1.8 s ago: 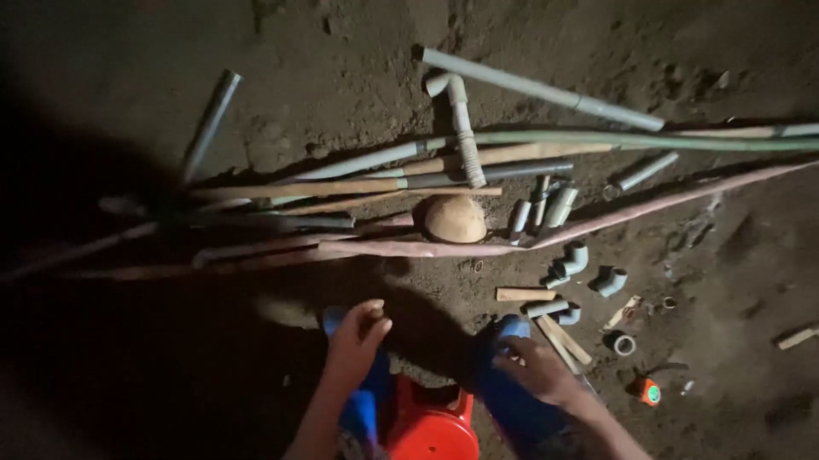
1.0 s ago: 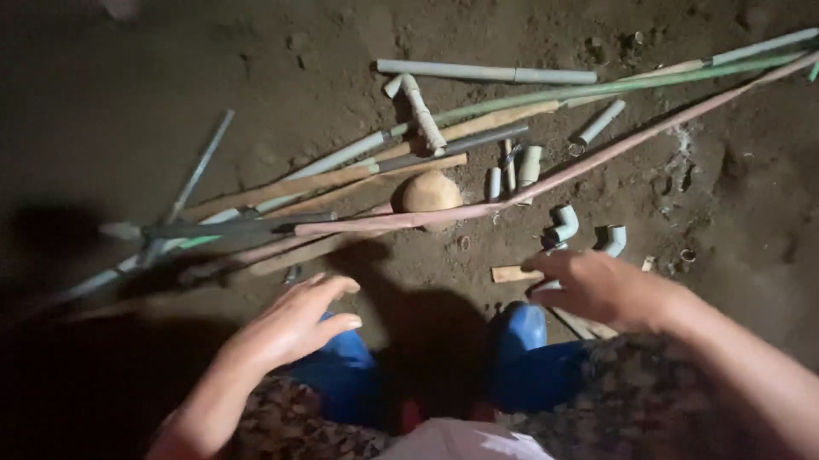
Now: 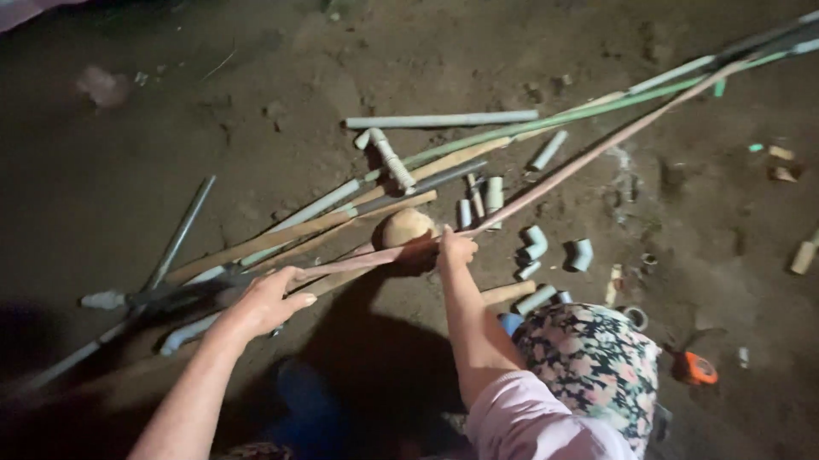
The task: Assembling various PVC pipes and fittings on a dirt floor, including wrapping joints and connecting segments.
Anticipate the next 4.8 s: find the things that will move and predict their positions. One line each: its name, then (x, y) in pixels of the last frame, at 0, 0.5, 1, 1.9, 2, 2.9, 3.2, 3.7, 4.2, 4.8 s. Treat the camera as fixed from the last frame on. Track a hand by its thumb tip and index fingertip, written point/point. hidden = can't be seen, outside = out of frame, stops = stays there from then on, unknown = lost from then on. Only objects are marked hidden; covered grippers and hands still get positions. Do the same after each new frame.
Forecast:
long pink flexible hose: (518, 204) (471, 186) (415, 192) (398, 196) (400, 192) (394, 196) (393, 209) (377, 209) (366, 216) (348, 230)
left hand: (308, 297)/(302, 275) (320, 279)/(308, 248) (306, 260)/(299, 250) (357, 231)/(350, 229) (360, 229)/(354, 226) (350, 227)/(349, 223) (358, 242)/(348, 230) (349, 228)/(347, 228) (353, 247)/(343, 237) (332, 240)/(327, 242)
right hand: (445, 225)/(467, 246) (404, 228)/(427, 225) (365, 203)/(358, 219) (369, 206)/(370, 211) (371, 206)/(374, 208) (373, 192)/(371, 198) (387, 197)/(387, 198) (397, 201)/(394, 202) (355, 218)/(360, 220) (387, 206)/(388, 202)

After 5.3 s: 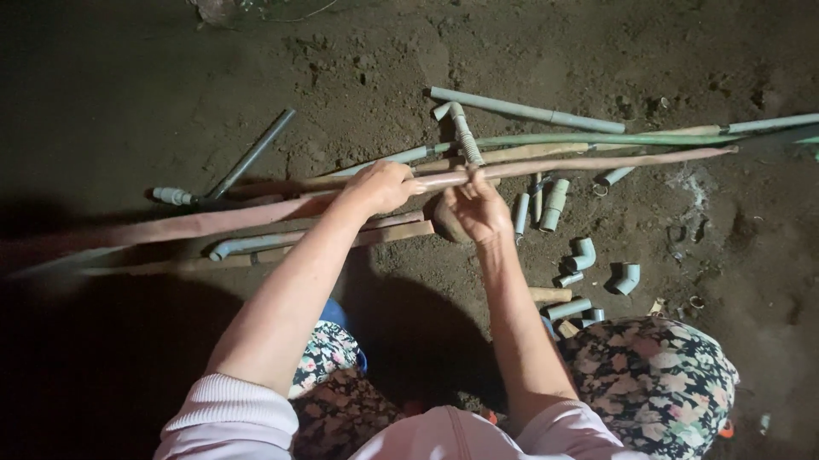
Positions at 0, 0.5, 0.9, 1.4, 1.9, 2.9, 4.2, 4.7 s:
long pink flexible hose: (409, 184) (411, 191) (410, 195) (409, 197) (409, 198) (411, 197) (429, 210) (472, 201)
right hand: (479, 170)/(471, 167) (480, 174)/(476, 174) (542, 166)/(523, 169) (526, 170)/(512, 176) (519, 171)/(514, 181) (494, 170)/(491, 173) (696, 174)/(665, 184) (740, 128)/(737, 133)

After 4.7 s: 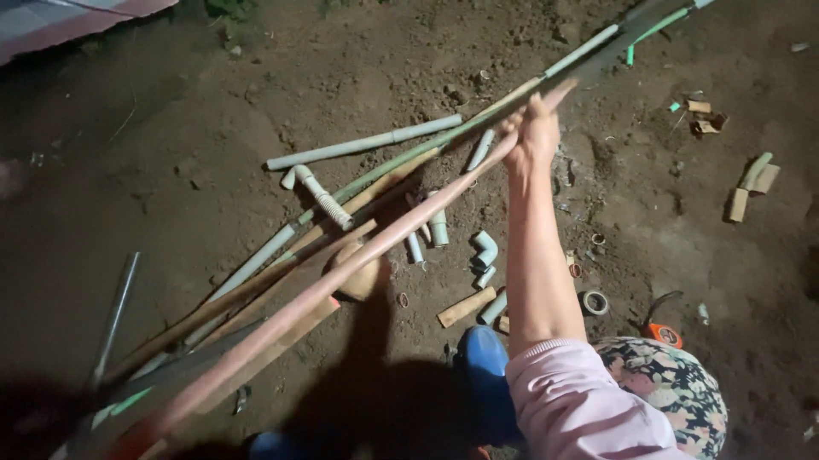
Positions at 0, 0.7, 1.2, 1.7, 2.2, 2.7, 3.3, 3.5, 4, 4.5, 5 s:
long pink flexible hose: (346, 271) (418, 170) (363, 219) (334, 251) (331, 254) (331, 252) (330, 270) (337, 268) (321, 275) (320, 275) (326, 277)
right hand: (533, 97)/(534, 100) (542, 130)/(524, 139) (326, 236)/(329, 244) (304, 253)/(310, 266) (298, 254)/(303, 275) (300, 258)/(304, 257) (326, 247)/(332, 257) (333, 246)/(341, 254) (297, 266)/(305, 283) (299, 264)/(305, 287) (284, 269)/(297, 285)

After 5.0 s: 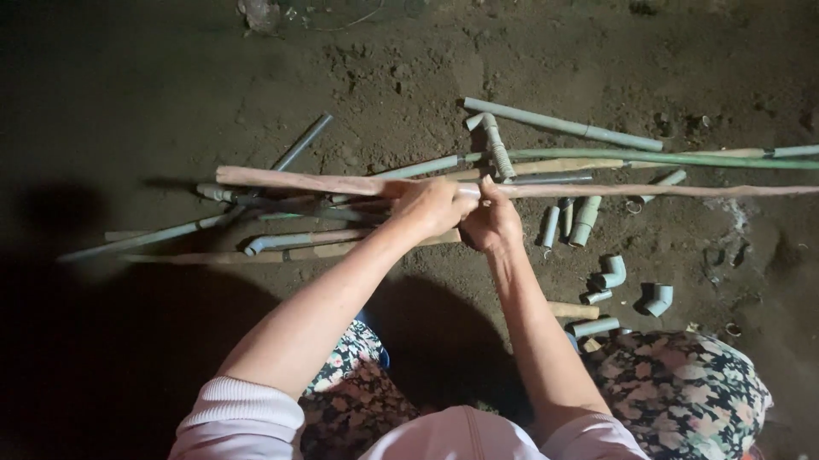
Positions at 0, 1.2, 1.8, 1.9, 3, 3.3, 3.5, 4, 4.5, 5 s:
long pink flexible hose: (525, 190) (551, 165) (544, 172) (541, 173) (548, 171) (548, 173) (548, 178) (540, 188) (543, 188) (540, 197)
left hand: (469, 199)/(458, 210) (459, 142)/(452, 133) (464, 138)/(457, 128) (459, 137)/(446, 117) (437, 129)/(427, 117) (433, 128)/(421, 112) (415, 124)/(401, 111) (422, 126)/(413, 117) (410, 122)/(396, 109) (402, 114)/(386, 100)
right hand: (486, 170)/(485, 188) (452, 166)/(460, 136) (457, 145)/(465, 138) (455, 154)/(460, 140) (441, 157)/(452, 138) (436, 147)/(446, 135) (430, 149)/(442, 135) (421, 140)/(427, 137) (397, 145)/(412, 140) (408, 144)/(418, 137)

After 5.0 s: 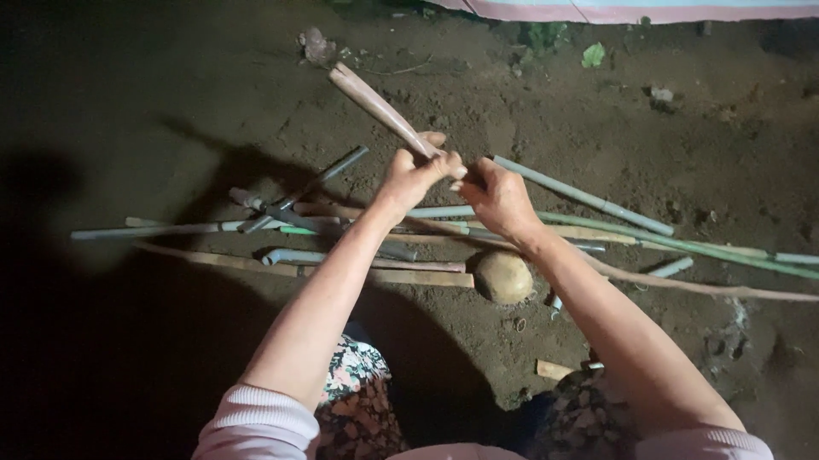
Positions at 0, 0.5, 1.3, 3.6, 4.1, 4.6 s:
long pink flexible hose: (576, 256) (578, 262) (584, 275) (555, 300) (647, 322) (743, 279)
left hand: (461, 159)/(446, 144) (449, 164)/(436, 152) (433, 138)/(419, 137) unknown
right hand: (458, 186)/(467, 182) (433, 182)/(445, 176) (444, 187)/(451, 181) (711, 295)/(723, 307) outside (719, 319)/(718, 320)

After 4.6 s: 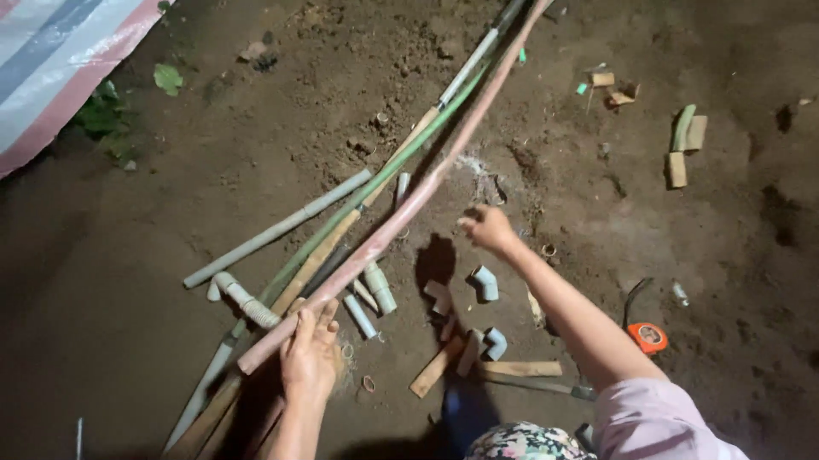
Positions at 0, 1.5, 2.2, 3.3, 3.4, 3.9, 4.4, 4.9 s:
long pink flexible hose: (435, 179) (399, 215) (408, 217) (448, 217) (449, 208) (413, 232) (413, 232) (390, 259)
ribbed pipe with elbow fitting: (246, 303) (246, 303) (246, 303) (246, 303) (246, 303) (246, 303) (215, 310) outside
left hand: (308, 309)/(308, 304) outside outside/(212, 438) (281, 451)/(274, 418) (292, 423)/(283, 401) (249, 353)/(252, 325) (245, 340)/(246, 322) outside
right hand: (460, 220)/(464, 215) (353, 289)/(342, 276) (312, 346)/(315, 341) (468, 134)/(471, 137) (478, 136)/(487, 135) (415, 231)/(421, 211) (421, 251)/(426, 237) (370, 290)/(369, 283)

